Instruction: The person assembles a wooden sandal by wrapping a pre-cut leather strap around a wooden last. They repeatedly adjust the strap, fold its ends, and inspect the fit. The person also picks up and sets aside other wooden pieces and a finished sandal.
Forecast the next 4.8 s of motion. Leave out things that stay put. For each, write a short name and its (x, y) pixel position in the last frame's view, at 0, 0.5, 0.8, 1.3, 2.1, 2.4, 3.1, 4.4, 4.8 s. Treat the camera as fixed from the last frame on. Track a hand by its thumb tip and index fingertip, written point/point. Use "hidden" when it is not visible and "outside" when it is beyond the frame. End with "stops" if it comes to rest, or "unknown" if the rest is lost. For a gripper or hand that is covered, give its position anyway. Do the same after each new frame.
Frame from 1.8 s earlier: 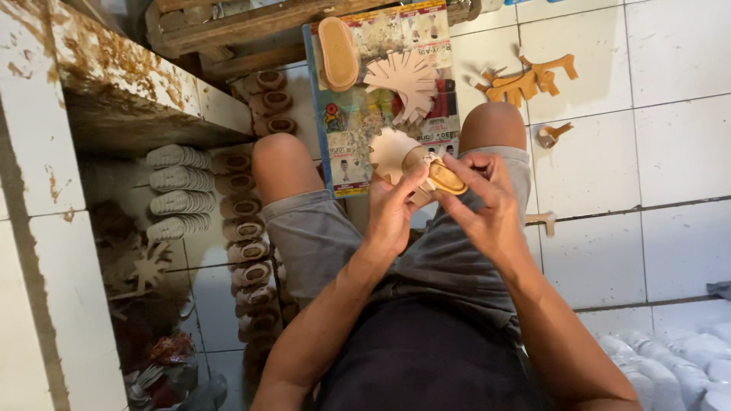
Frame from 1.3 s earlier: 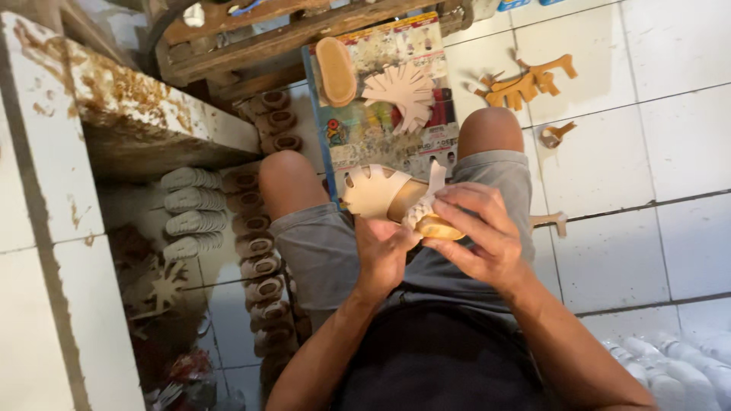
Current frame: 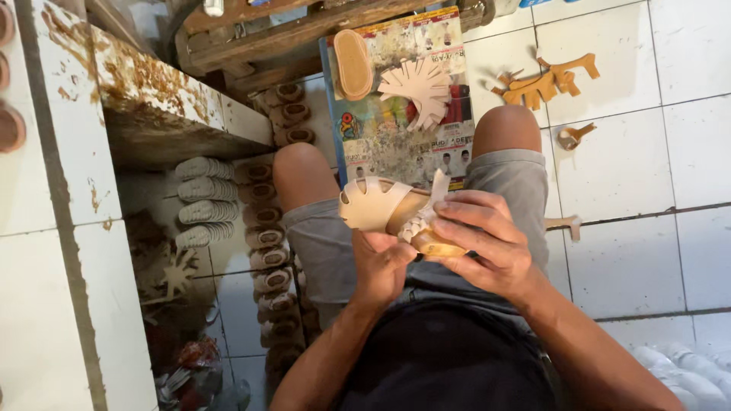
small leather sandal on a wooden last: (402, 217) (409, 195) (417, 141) (423, 135) (314, 219) (323, 218) (322, 220) (343, 236) (348, 239)
left hand: (414, 249)/(405, 200) (424, 226)/(406, 188) (423, 180)/(404, 165) (417, 191)/(400, 173) (311, 218)/(311, 209) (319, 216)/(313, 215) (323, 219)/(319, 212) (339, 263)/(326, 255) (337, 267)/(326, 256)
right hand: (433, 256)/(437, 222) (437, 222)/(447, 183) (458, 163)/(444, 145) (452, 182)/(442, 177) (314, 210)/(311, 202) (319, 198)/(320, 196) (323, 211)/(325, 203) (343, 256)/(333, 212) (336, 225)/(327, 219)

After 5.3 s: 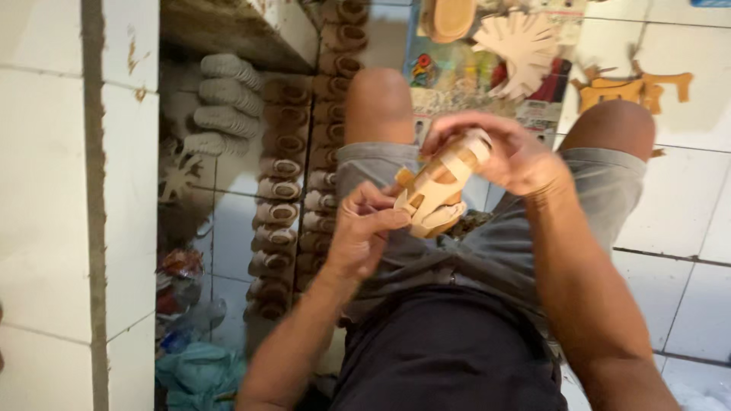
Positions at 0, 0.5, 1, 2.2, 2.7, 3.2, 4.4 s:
small leather sandal on a wooden last: (443, 185) (435, 143) (449, 172) (393, 172) (390, 187) (403, 196) (476, 135)
left hand: (401, 215)/(386, 211) (394, 181)/(443, 176) (400, 189)/(460, 182) (378, 196)/(365, 183) (383, 202)/(372, 190) (380, 207)/(383, 185) (461, 179)/(451, 114)
right hand: (480, 176)/(439, 133) (433, 95)/(417, 109) (440, 135)/(452, 119) (387, 152)/(382, 145) (416, 194)/(402, 183) (394, 183)/(385, 158) (483, 182)/(490, 125)

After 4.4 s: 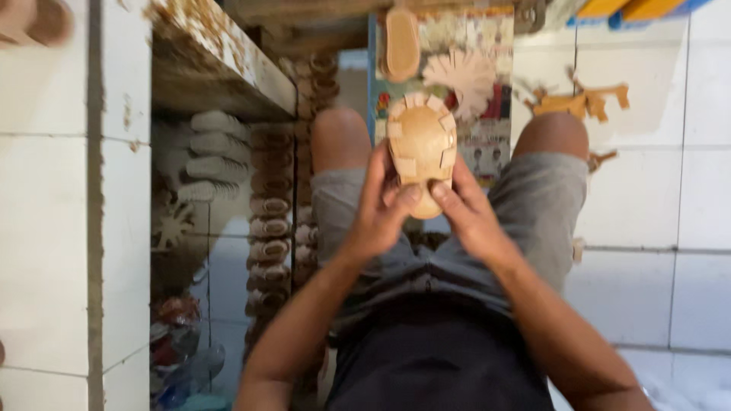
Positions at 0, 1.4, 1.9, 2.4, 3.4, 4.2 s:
small leather sandal on a wooden last: (421, 151) (445, 267) (447, 282) (409, 209) (459, 219) (440, 204)
left hand: (413, 187)/(398, 136) (431, 242)/(448, 233) (444, 261)/(442, 263) (369, 175)/(417, 158) (458, 242)/(438, 195) (429, 246)/(417, 176)
right hand: (434, 189)/(435, 142) (458, 235)/(443, 229) (458, 258)/(449, 245) (454, 267)/(462, 236) (477, 180)/(438, 182) (454, 200)/(450, 166)

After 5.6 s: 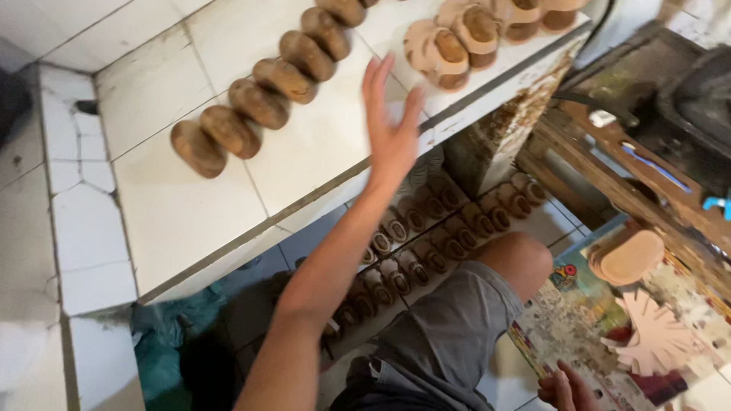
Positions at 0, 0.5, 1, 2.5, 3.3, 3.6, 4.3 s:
wooden shoe last: (198, 148) (184, 130) hidden (561, 386) (572, 377) (580, 363) outside
wooden shoe last: (231, 131) (224, 121) hidden (580, 332) stops
tan oval insole: (630, 257) (630, 257) (630, 257) (621, 261) (559, 255) (508, 281) (598, 341)
left hand: (420, 82)/(390, 46) (243, 122)/(207, 117) (284, 225)/(278, 197) (711, 278)/(729, 227) (581, 256)/(605, 264) (532, 322)/(539, 284) outside/(683, 391)
right hand: (557, 348)/(557, 336) (559, 345)/(555, 337) (576, 387)/(564, 381) (606, 393)/(617, 394) (613, 391)/(596, 372) (583, 394)/(618, 376) outside

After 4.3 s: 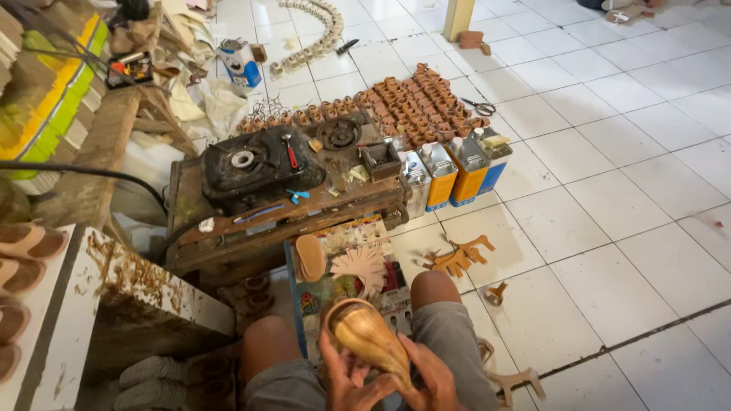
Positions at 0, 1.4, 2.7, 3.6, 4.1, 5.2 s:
wooden shoe last: (370, 339) (365, 379) (392, 409) (392, 401) (369, 338) (336, 380)
tan oval insole: (343, 314) (380, 360) (413, 399) (414, 385) (371, 298) (360, 400)
left hand: (393, 347)/(347, 297) (384, 404)/(343, 329) (406, 400)/(365, 333) outside/(358, 341) (385, 379)/(332, 309) (330, 381)/(316, 363)
right hand: (391, 374)/(403, 337) (398, 362)/(384, 343) (412, 389)/(377, 367) (413, 361)/(389, 351) (390, 374)/(406, 332) (347, 286)/(351, 268)

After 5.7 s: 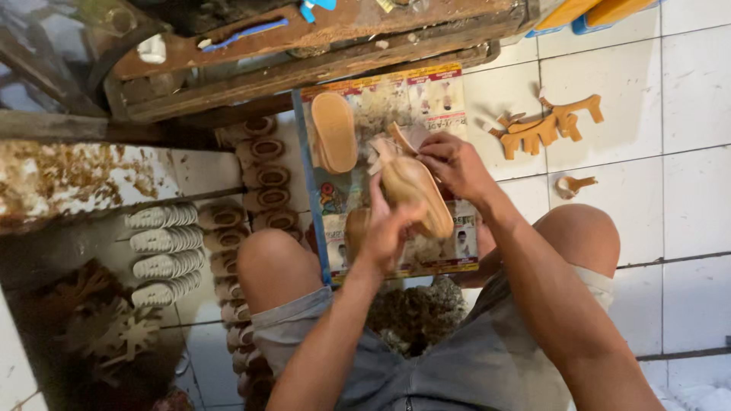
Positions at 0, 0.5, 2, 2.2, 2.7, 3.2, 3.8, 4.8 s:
wooden shoe last: (415, 196) (405, 189) (390, 347) (419, 406) outside outside outside outside
tan oval insole: (431, 194) (421, 187) (417, 354) hidden hidden hidden hidden hidden
fan-shaped pre-cut leather strap: (402, 142) (636, 156) (532, 316) (402, 377) outside outside outside outside
left hand: (417, 211)/(390, 168) (404, 197)/(379, 156) (413, 398)/(360, 285) outside/(411, 331) outside/(406, 374) outside/(412, 401) outside outside
right hand: (406, 152)/(404, 143) (666, 167)/(678, 151) (510, 356)/(511, 340) (462, 409)/outside outside/(466, 360) outside/(424, 392) outside outside

